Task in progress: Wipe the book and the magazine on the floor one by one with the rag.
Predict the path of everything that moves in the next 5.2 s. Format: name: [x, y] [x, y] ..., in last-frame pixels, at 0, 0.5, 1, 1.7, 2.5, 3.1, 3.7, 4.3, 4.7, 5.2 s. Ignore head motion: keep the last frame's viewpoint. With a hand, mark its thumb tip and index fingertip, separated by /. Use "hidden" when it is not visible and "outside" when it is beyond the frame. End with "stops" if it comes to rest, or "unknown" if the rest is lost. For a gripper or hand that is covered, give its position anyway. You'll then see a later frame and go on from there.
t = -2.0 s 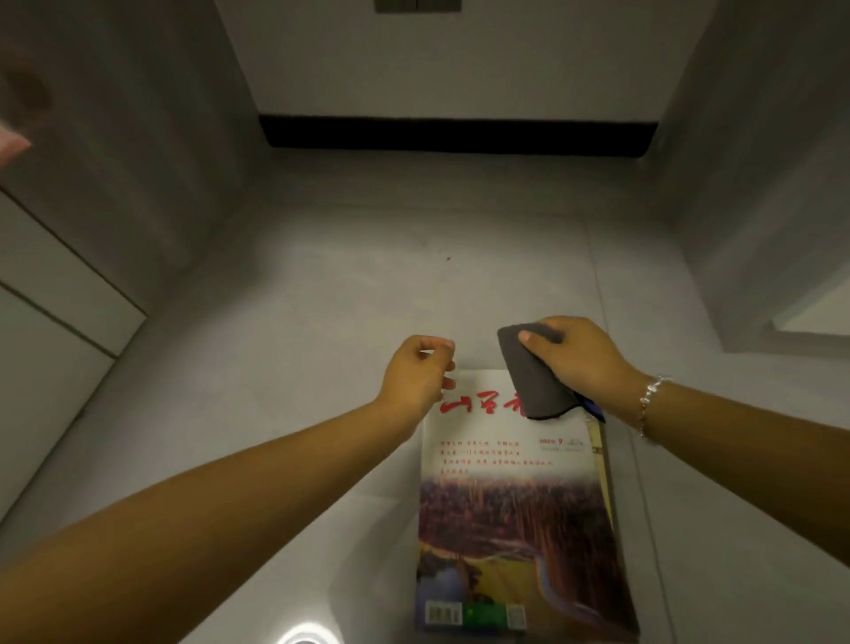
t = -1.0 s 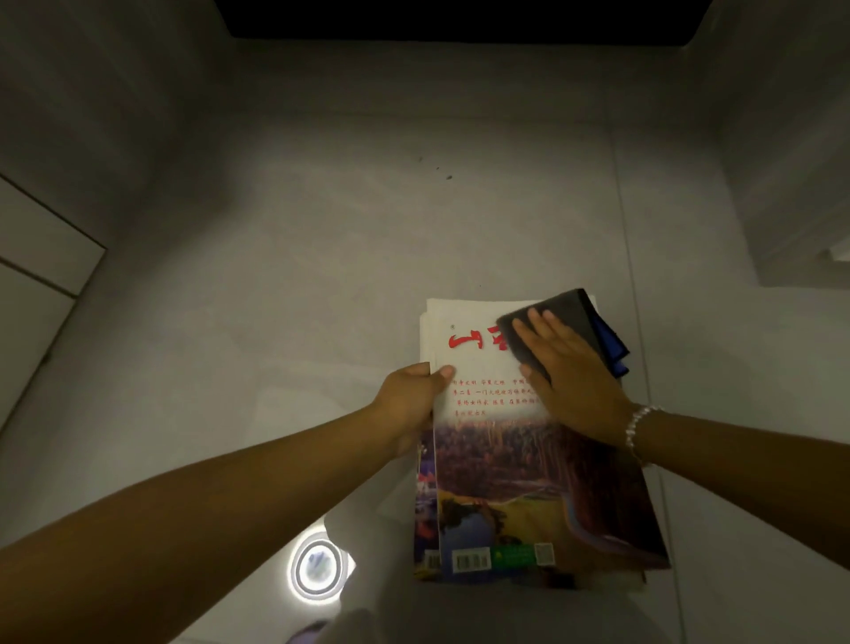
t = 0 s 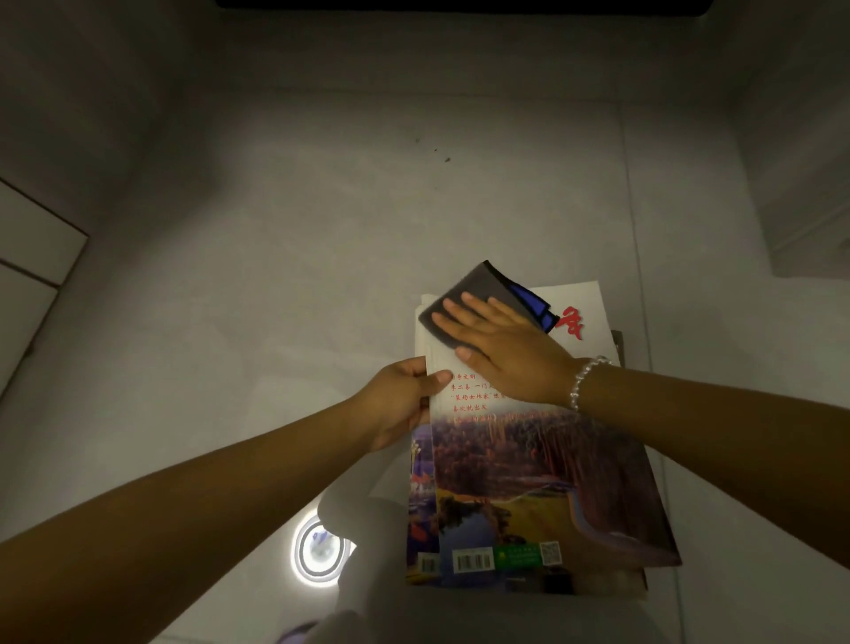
grey and blue rag: [483, 303] [491, 301] [506, 294] [551, 334] [497, 371] [499, 361] [500, 366] [557, 357] [573, 301] [570, 316]
magazine with forest river cover and orange painting on back: [537, 425] [538, 426] [539, 426] [536, 427] [525, 411] [512, 377] [513, 367] [507, 354] [506, 356] [507, 370]
left hand: [449, 376]/[461, 371] [448, 377]/[461, 370] [450, 377]/[462, 370] [447, 374]/[461, 366] [437, 342]/[458, 344] [427, 334]/[442, 327] [433, 348]/[439, 328] [431, 343]/[431, 328] [431, 343]/[431, 328] [432, 350]/[433, 334]
right hand: [457, 345]/[437, 307] [467, 338]/[443, 308] [473, 327]/[454, 295] [525, 378]/[505, 338] [473, 439]/[446, 398] [483, 415]/[454, 380] [479, 430]/[454, 395] [519, 407]/[498, 369] [542, 330]/[530, 292] [542, 359]/[527, 325]

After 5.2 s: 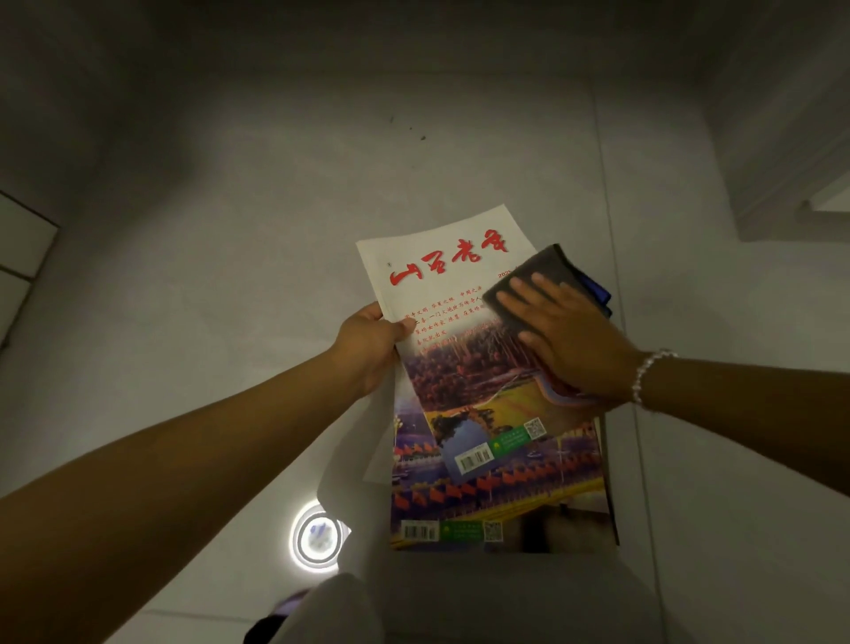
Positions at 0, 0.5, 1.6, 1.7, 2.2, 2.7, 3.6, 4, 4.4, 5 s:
grey and blue rag: [545, 285] [468, 301] [606, 274] [611, 277] [615, 314] [546, 356] [516, 287] [518, 277] [508, 276] [502, 317]
magazine with forest river cover and orange painting on back: [483, 337] [496, 336] [508, 313] [501, 316] [493, 389] [498, 406] [495, 405] [500, 408] [499, 404] [503, 395]
left hand: [412, 325]/[413, 309] [434, 280]/[450, 278] [412, 257]/[445, 274] [411, 276]/[427, 295] [428, 356]/[404, 340] [432, 364]/[417, 348] [427, 356]/[430, 347] [426, 356]/[429, 346] [418, 357]/[431, 351] [413, 340]/[434, 337]
right hand: [519, 328]/[505, 297] [471, 296]/[455, 276] [552, 218]/[526, 221] [564, 228]/[539, 224] [594, 258]/[582, 260] [521, 322]/[510, 307] [467, 311]/[461, 270] [466, 289]/[470, 251] [466, 297]/[461, 254] [465, 343]/[446, 302]

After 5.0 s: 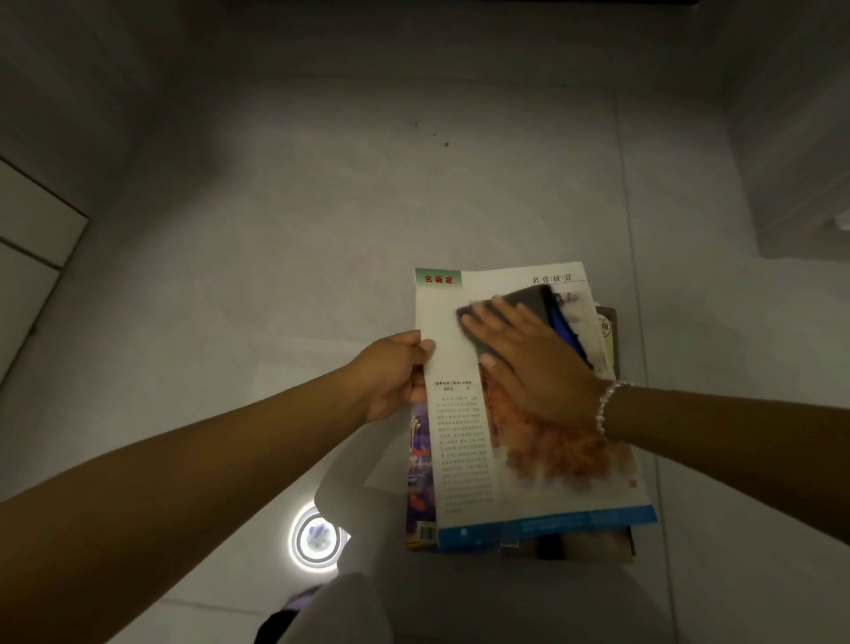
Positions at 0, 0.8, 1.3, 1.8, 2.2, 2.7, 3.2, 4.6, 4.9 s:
grey and blue rag: [523, 323] [533, 360] [566, 339] [581, 303] [534, 361] [578, 291] [601, 259] [655, 441] [613, 390]
magazine with forest river cover and orange painting on back: [521, 401] [514, 330] [503, 333] [498, 337] [477, 343] [470, 343] [478, 308] [440, 296] [467, 303]
left hand: [433, 342]/[453, 340] [445, 332]/[449, 322] [437, 343]/[441, 334] [424, 343]/[426, 331] [438, 316]/[440, 310] [427, 320]/[425, 313] [429, 282]/[434, 277] [400, 278]/[390, 279] [436, 270]/[431, 266]
right hand: [485, 347]/[468, 306] [506, 418]/[472, 386] [524, 383]/[505, 343] [537, 336]/[524, 294] [500, 407]/[475, 375] [570, 245]/[565, 229] [599, 169]/[575, 192] [614, 360]/[608, 375] [590, 324]/[573, 331]

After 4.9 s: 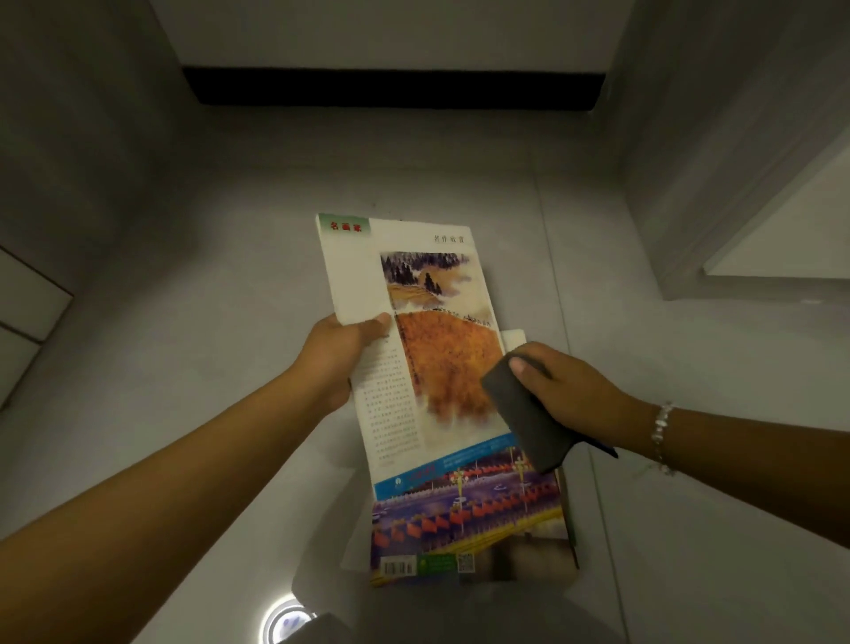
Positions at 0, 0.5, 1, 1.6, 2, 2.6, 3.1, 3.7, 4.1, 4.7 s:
grey and blue rag: [538, 412] [504, 332] [614, 103] hidden hidden hidden hidden hidden outside [509, 303]
magazine with forest river cover and orange painting on back: [414, 348] [437, 303] [441, 51] hidden hidden hidden hidden hidden hidden hidden
left hand: [386, 321]/[384, 319] [411, 220]/[455, 249] [418, 39]/[413, 5] unknown
right hand: [512, 357]/[503, 365] [412, 303]/[428, 260] [495, 27]/[468, 76] unknown

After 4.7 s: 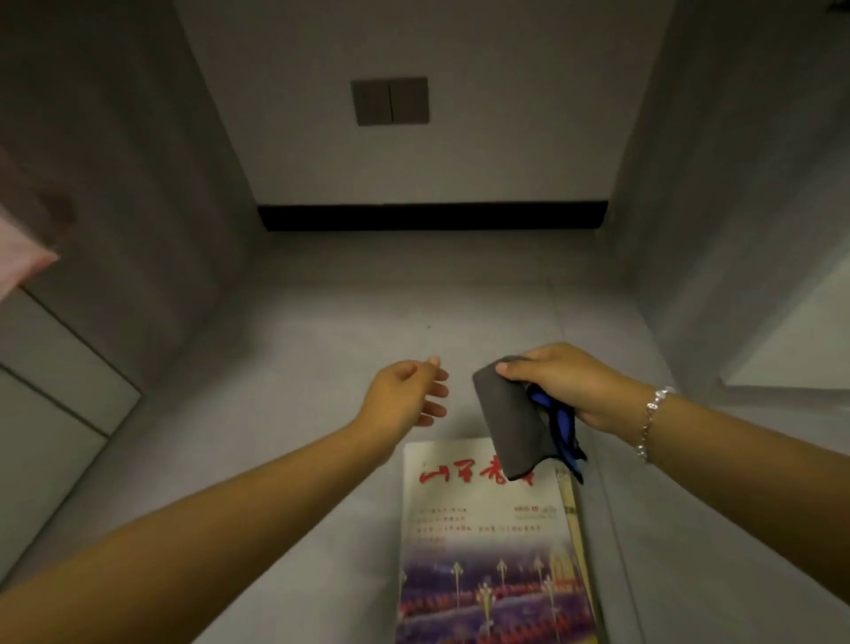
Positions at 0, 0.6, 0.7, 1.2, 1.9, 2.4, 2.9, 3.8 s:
grey and blue rag: [526, 418] [503, 497] [507, 507] [520, 498] [496, 475] [465, 474] [482, 443] [516, 448]
magazine with purple cover of red flags and street lamps: [489, 558] [489, 558] [489, 558] [489, 558] [498, 537] [501, 538] [500, 538] [481, 486]
left hand: [433, 350]/[448, 371] [410, 498]/[410, 499] [410, 496]/[409, 498] [433, 497]/[413, 485] [439, 506]/[442, 498] [439, 508]/[440, 501] [441, 514]/[442, 501] [428, 462]/[431, 457]
right hand: [494, 365]/[499, 379] [489, 530]/[467, 502] [492, 549]/[476, 520] [495, 532]/[478, 493] [468, 499]/[458, 464] [442, 500]/[423, 464] [451, 459]/[441, 428] [491, 474]/[479, 442]

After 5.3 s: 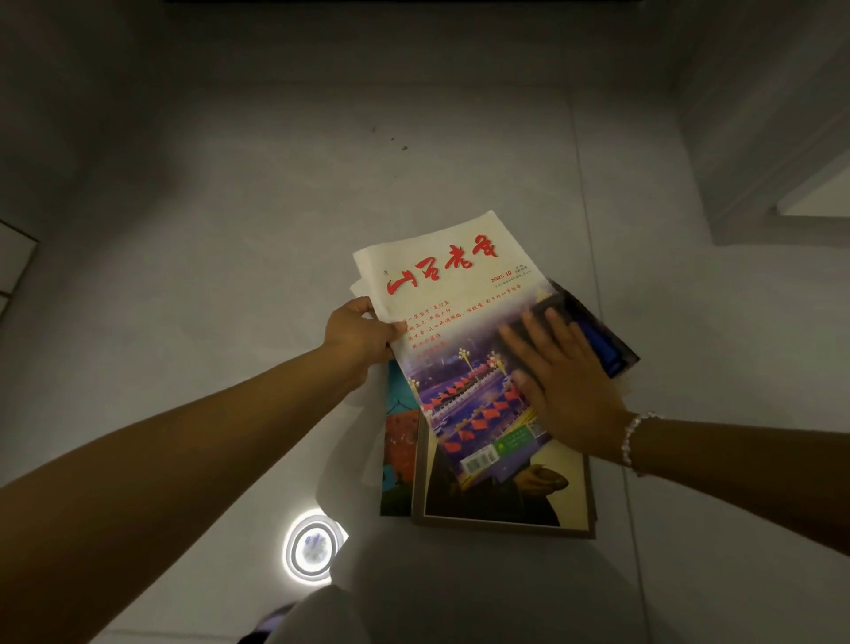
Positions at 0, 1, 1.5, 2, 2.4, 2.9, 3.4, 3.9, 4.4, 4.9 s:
grey and blue rag: [571, 340] [432, 297] [530, 285] [596, 291] [559, 259] [545, 269] [535, 267] [535, 272] [503, 292] [497, 321]
magazine with purple cover of red flags and street lamps: [475, 343] [480, 347] [488, 328] [487, 338] [487, 386] [507, 379] [509, 378] [511, 380] [498, 381] [499, 383]
magazine with forest river cover and red title: [591, 325] [449, 251] stops
left hand: [405, 322]/[392, 307] [414, 279]/[429, 283] [409, 260]/[405, 263] [404, 311]/[393, 301] [417, 336]/[394, 317] [425, 337]/[409, 321] [425, 337]/[408, 322] [424, 337]/[408, 323] [426, 339]/[409, 321] [412, 333]/[413, 329]
right hand: [515, 362]/[508, 323] [424, 292]/[412, 261] [483, 262]/[470, 266] [559, 257]/[551, 262] [552, 238]/[541, 227] [502, 278]/[498, 252] [491, 273]/[486, 246] [491, 277]/[480, 252] [462, 320]/[451, 285] [467, 362]/[442, 325]

